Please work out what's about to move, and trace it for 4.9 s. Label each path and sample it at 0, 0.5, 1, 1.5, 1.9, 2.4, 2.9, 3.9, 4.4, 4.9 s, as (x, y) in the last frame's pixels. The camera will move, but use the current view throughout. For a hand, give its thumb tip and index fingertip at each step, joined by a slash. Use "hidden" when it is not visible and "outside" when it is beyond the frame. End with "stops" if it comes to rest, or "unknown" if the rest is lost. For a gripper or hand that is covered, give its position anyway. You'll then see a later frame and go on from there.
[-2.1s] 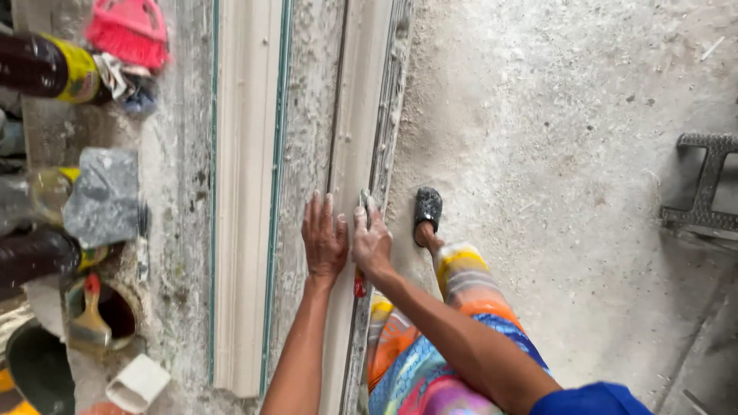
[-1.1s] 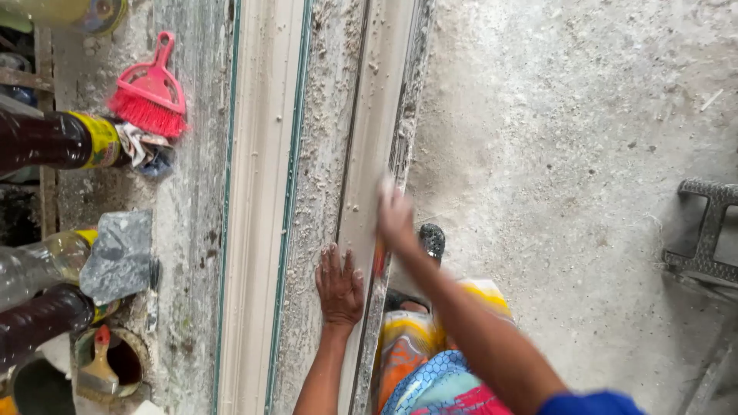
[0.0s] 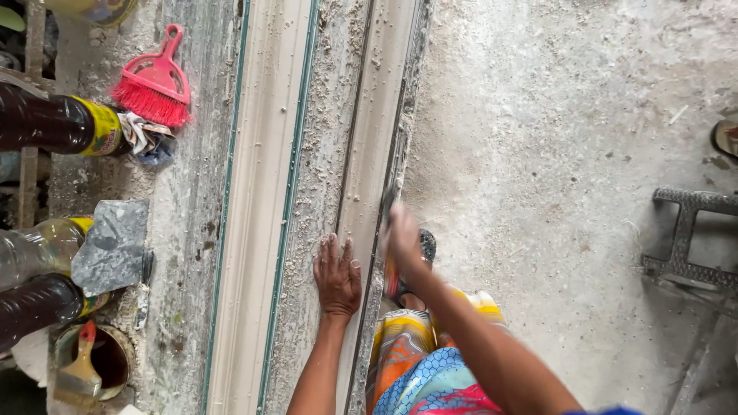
scraper with red-orange handle: (392, 240) (383, 241) (454, 44) (417, 164) outside (459, 34) (421, 165) (442, 49) (408, 171) outside
left hand: (354, 263)/(348, 238) (357, 256)/(350, 232) (362, 269)/(355, 245) (399, 144)/(383, 119) (398, 137)/(389, 108) (397, 132)/(386, 107) (396, 133)/(385, 108) (389, 126)/(384, 104) (389, 129)/(381, 107) (412, 89)/(399, 56)
right hand: (397, 205)/(387, 222) (377, 208)/(383, 199) outside/(449, 25) (419, 127)/(426, 117) outside (467, 12)/(452, 16) (434, 132)/(422, 140) (439, 6)/(430, 28) (404, 145)/(404, 131) outside

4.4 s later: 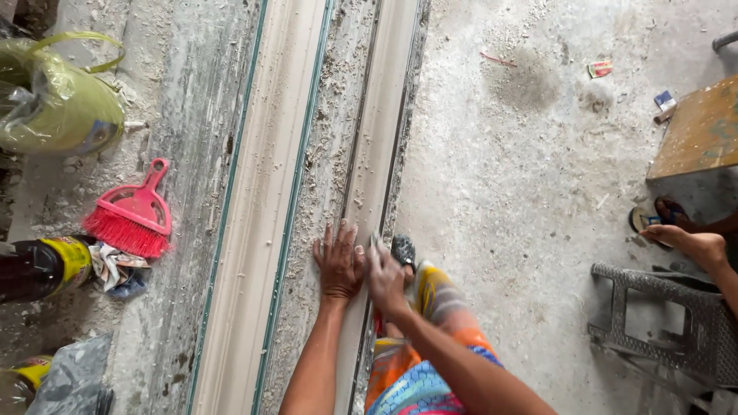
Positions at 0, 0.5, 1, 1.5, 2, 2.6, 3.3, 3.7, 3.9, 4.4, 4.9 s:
scraper with red-orange handle: (377, 286) (432, 65) (395, 203) (419, 101) (421, 58) (400, 174) (394, 212) (414, 75) (401, 152) outside (404, 144)
left hand: (356, 248)/(349, 225) (379, 208)/(366, 178) (388, 143)/(380, 119) (383, 137)/(377, 115) (380, 135)/(373, 116) (378, 136)/(371, 116) (376, 139)/(372, 120) (378, 135)/(373, 117) (376, 134)/(370, 117) (381, 152)/(377, 132) (389, 95)/(379, 79)
right hand: (372, 260)/(372, 244) (431, 27)/(427, 48) (401, 164)/(401, 169) (429, 71)/(417, 88) (426, 38)/(413, 42) (399, 144)/(392, 161) (393, 201)/(389, 182) (411, 41)/(403, 56) (396, 120)/(398, 115) outside (406, 112)/(409, 104)

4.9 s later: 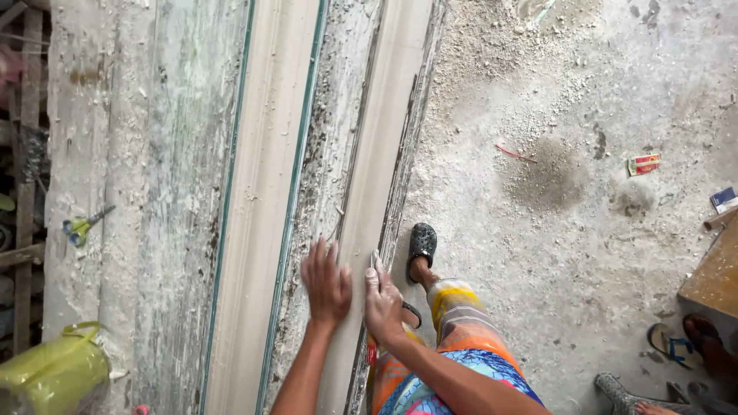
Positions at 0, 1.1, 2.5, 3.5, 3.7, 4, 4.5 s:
scraper with red-orange handle: (374, 308) (396, 151) (381, 274) (379, 120) (381, 195) (377, 120) (376, 134)
left hand: (345, 268)/(332, 243) (355, 215)/(348, 190) (349, 202)/(341, 177) (358, 187)/(350, 160) (357, 192)/(351, 167) stops
right hand: (374, 265)/(379, 246) (406, 121)/(391, 132) (379, 253)/(368, 235) (372, 82)/(367, 102) (371, 158)/(376, 150) (371, 88)/(365, 107) (377, 95)/(369, 111)

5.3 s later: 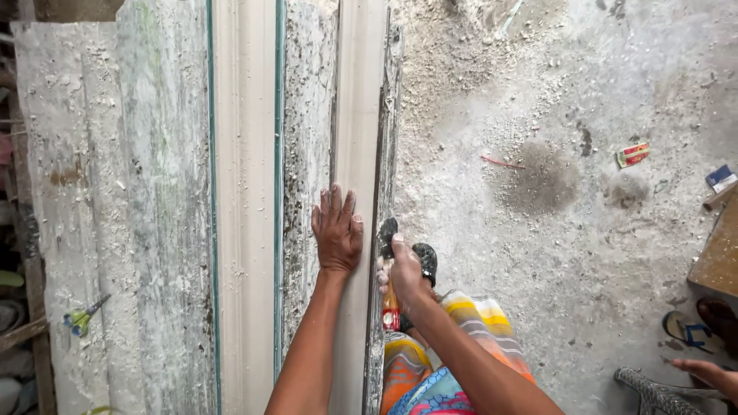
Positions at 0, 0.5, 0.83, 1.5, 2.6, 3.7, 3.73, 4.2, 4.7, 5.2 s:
scraper with red-orange handle: (390, 277) (382, 274) (392, 215) (397, 250) (360, 331) (355, 225) (354, 236) (361, 239) (357, 282) (356, 288)
left hand: (355, 218)/(352, 190) (355, 220)/(351, 192) (357, 220)/(354, 193) (365, 268)/(361, 240) (342, 262)/(336, 234) (340, 251)/(332, 223) (340, 250)/(332, 222) (341, 253)/(335, 226) (335, 249)/(328, 221) (334, 251)/(327, 224)
right hand: (400, 234)/(387, 243) (381, 246)/(386, 231) (391, 180)/(387, 194) (401, 212)/(395, 222) (356, 301)/(364, 281) (350, 190)/(344, 194) (350, 204)/(349, 203) (351, 209)/(356, 197) (348, 250)/(355, 230) (345, 244)/(351, 220)

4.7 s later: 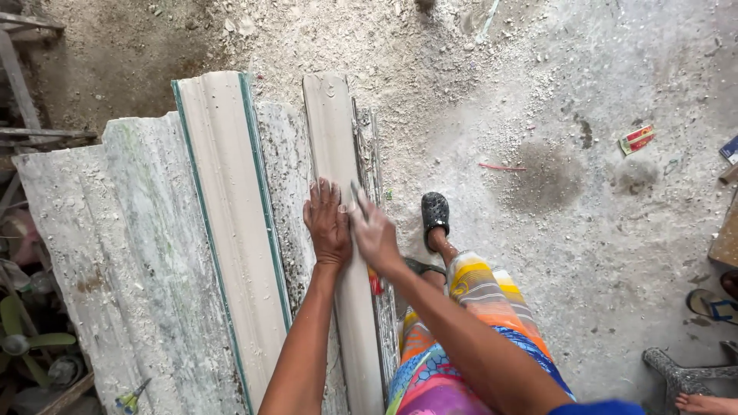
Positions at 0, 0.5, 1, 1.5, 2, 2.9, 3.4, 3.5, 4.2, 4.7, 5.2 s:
scraper with red-orange handle: (366, 240) (364, 243) (359, 215) (377, 221) (359, 248) (369, 236) (375, 209) (375, 187) (372, 298) (380, 239) (380, 194)
left hand: (341, 206)/(334, 181) (341, 209)/(333, 184) (339, 220)/(335, 194) (340, 219)/(334, 195) (339, 222)/(333, 198) (345, 228)/(340, 203) (347, 226)/(345, 201) (347, 229)/(346, 205) (352, 228)/(354, 205) stops
right hand: (354, 206)/(361, 188) (351, 196)/(356, 176) (349, 180)/(356, 176) (371, 182)/(368, 167) (346, 210)/(358, 194) (358, 203)/(365, 191) (365, 174)/(364, 188) (365, 156)/(360, 167) (366, 264)/(373, 244) (374, 207)/(379, 193) (371, 158)/(373, 167)

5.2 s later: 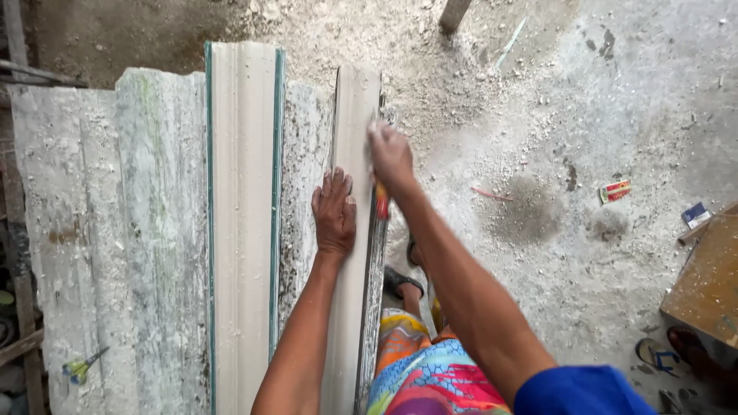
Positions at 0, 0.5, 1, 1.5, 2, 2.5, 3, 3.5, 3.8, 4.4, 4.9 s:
scraper with red-orange handle: (379, 168) (416, 78) (370, 224) (382, 183) (439, 179) (431, 244) (436, 237) (457, 203) (504, 116) (452, 165) (514, 93)
left hand: (349, 200)/(349, 177) (343, 196)/(342, 173) (346, 202)/(349, 180) (346, 204)/(346, 180) (349, 221)/(352, 198) (354, 229)/(356, 206) (357, 226)/(358, 203) (365, 227)/(369, 205) (366, 224)/(369, 203) (365, 231)/(366, 211) (371, 239)/(371, 219)
right hand: (374, 129)/(372, 140) (403, 26)/(405, 43) (368, 186)/(379, 173) (377, 137)/(374, 133) (442, 146)/(434, 156) (417, 235)/(413, 222) (414, 238)/(415, 241) (431, 199)/(424, 195) (467, 104)/(465, 108) (433, 178)/(411, 182) (475, 102)/(462, 100)

